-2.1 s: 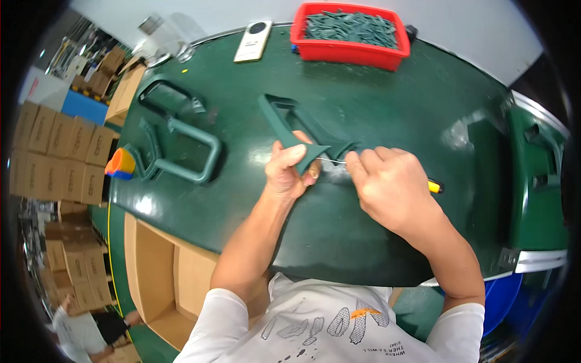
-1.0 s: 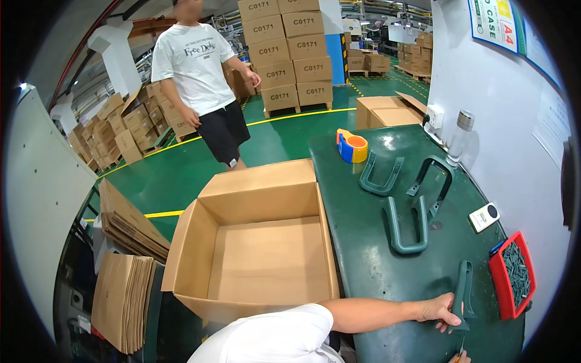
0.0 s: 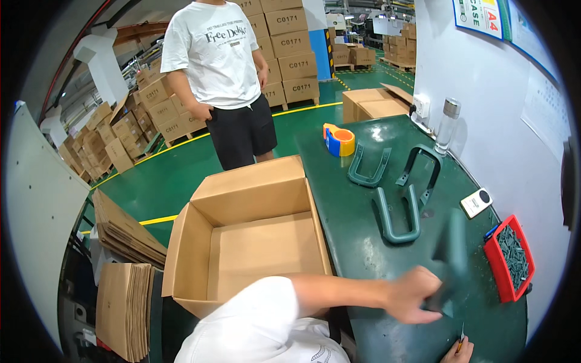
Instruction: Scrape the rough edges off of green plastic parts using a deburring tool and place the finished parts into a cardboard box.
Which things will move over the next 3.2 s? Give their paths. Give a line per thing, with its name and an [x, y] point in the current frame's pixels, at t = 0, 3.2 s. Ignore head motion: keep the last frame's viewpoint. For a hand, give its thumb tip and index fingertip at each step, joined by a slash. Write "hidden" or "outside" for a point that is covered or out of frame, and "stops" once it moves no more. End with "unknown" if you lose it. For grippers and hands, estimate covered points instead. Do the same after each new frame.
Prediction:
green U-shaped plastic part: [451, 259] [285, 221]
yellow-handled deburring knife: [460, 341] [465, 325]
left hand: [430, 311]/[433, 298] [303, 235]/[296, 238]
right hand: [459, 342]/[464, 338] [480, 309]/[481, 299]

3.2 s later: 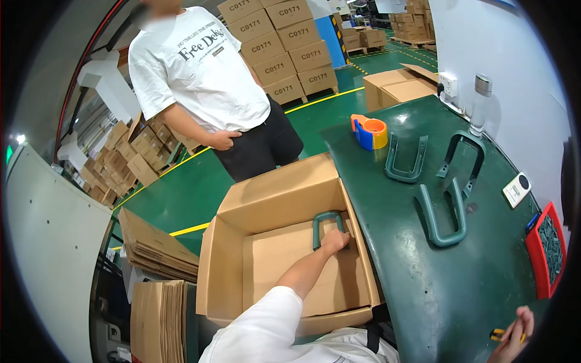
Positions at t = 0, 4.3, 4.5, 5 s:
left hand: [346, 236]/[339, 240] [422, 256]/[412, 258] unknown
right hand: [520, 319]/[523, 308] [482, 341]/[487, 332] stops

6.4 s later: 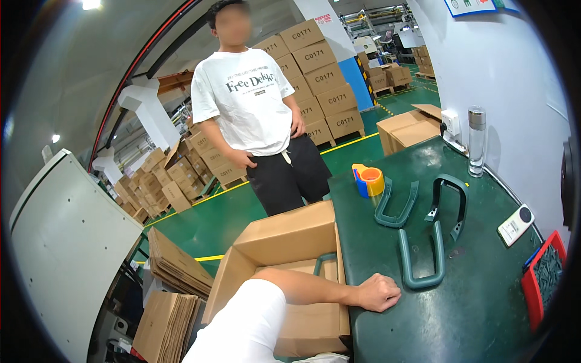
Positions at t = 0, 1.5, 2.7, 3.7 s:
green U-shaped plastic part: hidden hidden [464, 355] [439, 331]
left hand: [398, 295]/[387, 296] [396, 298]/[386, 298] [398, 294]/[387, 294] [442, 310]/[442, 314]

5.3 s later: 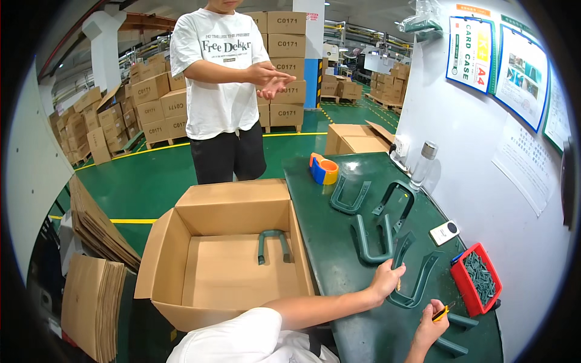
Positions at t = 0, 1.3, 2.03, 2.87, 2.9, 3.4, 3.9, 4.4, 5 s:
yellow-handled deburring knife: [440, 313] [440, 321] [436, 321] [435, 326] [435, 326] [433, 329] [426, 321] [498, 302] [430, 321]
green U-shaped plastic part: [413, 275] [433, 285] [433, 292] [448, 306] [448, 306] [450, 310] [445, 296] [424, 276] [420, 296]
left hand: [404, 265]/[404, 266] [425, 276]/[424, 276] [422, 287]/[421, 284] [421, 311]/[426, 293] [421, 311]/[427, 294] [417, 315]/[426, 296] [422, 305]/[423, 287] [415, 274]/[416, 268] [421, 278]/[425, 278]
right hand: [430, 304]/[432, 301] [429, 312]/[437, 307] [425, 315]/[431, 310] [427, 317]/[428, 320] [427, 318]/[427, 321] [424, 321]/[422, 324] [411, 320]/[408, 323] [495, 292]/[488, 293] [421, 313]/[416, 313]

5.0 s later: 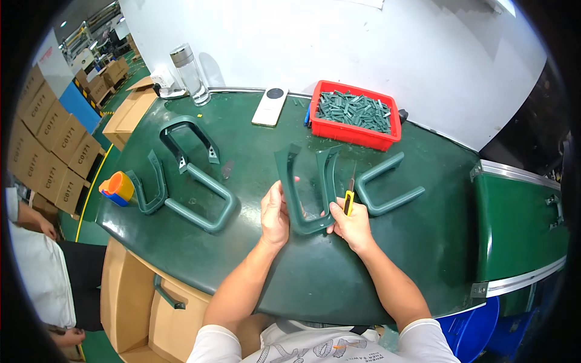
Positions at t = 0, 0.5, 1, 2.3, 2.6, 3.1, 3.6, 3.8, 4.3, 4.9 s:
yellow-handled deburring knife: [349, 201] [332, 227] [346, 210] [324, 217] [325, 217] [352, 216] [357, 211] [359, 209] [363, 205] [364, 197]
green U-shaped plastic part: [309, 195] [323, 194] [266, 148] [275, 156] [281, 158] [305, 152] [294, 156] [293, 154] [301, 160] [334, 172]
left hand: [286, 188]/[292, 178] [293, 198]/[299, 183] [283, 191]/[277, 179] [286, 202]/[280, 186] [292, 205]/[284, 188] [304, 191]/[296, 184] [303, 191]/[297, 180] [304, 191]/[297, 181] [319, 201]/[308, 186] [335, 226]/[327, 201]
right hand: [331, 205]/[326, 207] [315, 230]/[310, 229] [331, 212]/[329, 207] [322, 222]/[328, 215] [323, 221]/[329, 214] [348, 216]/[348, 209] [345, 214]/[344, 210] [344, 216]/[344, 211] [349, 214]/[351, 209] [349, 199]/[346, 204]

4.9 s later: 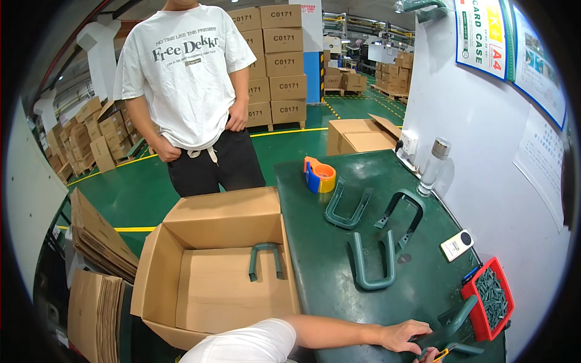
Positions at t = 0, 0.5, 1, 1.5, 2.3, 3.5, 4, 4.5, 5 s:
yellow-handled deburring knife: [441, 355] [439, 355] [437, 360] [412, 355] [415, 351] [416, 353] [417, 346] [408, 351] [406, 352]
green U-shaped plastic part: [449, 325] [449, 326] [442, 321] [432, 282] [434, 291] [434, 288] stops
left hand: [418, 355]/[428, 337] [419, 354]/[429, 336] [415, 352]/[421, 338] [411, 326]/[421, 306] [411, 332]/[421, 313] [415, 327]/[423, 308] [413, 322]/[422, 303] [413, 327]/[422, 308] [414, 327]/[422, 307]
right hand: [435, 348]/[428, 349] [428, 349]/[425, 352] [432, 352]/[424, 358] [409, 353]/[412, 353] [413, 350]/[414, 351] [414, 350]/[411, 353] [420, 350]/[411, 348] [413, 349]/[400, 357] [411, 351]/[399, 358]

